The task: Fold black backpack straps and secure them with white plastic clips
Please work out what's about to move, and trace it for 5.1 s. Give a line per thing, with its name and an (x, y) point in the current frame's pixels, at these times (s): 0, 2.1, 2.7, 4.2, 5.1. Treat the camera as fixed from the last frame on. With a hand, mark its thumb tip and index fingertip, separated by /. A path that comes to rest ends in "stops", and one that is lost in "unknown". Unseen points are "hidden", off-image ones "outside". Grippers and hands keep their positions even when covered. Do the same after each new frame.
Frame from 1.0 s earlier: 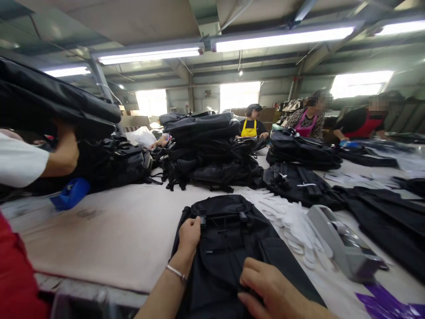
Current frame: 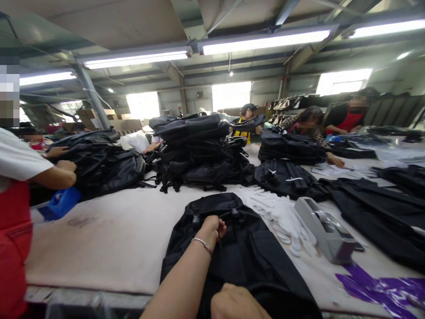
black backpack: (229, 261) (224, 256) (216, 244) (218, 238) (214, 250)
left hand: (219, 214)/(222, 218) (191, 213)/(193, 215) (192, 212)/(197, 209) unknown

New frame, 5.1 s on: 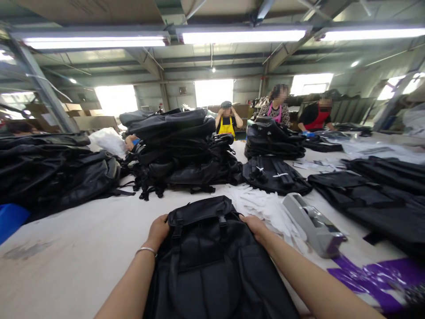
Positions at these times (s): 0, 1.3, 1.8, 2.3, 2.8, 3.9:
left hand: (170, 220)/(173, 218) (200, 234)/(212, 228) (199, 224)/(201, 223) (182, 218)/(185, 221) (193, 244)/(197, 245) (197, 242)/(202, 243)
right hand: (240, 217)/(240, 226) (233, 213)/(234, 214) (223, 217)/(217, 215) (199, 236)/(199, 241) (207, 241)/(196, 233) (204, 246)/(202, 244)

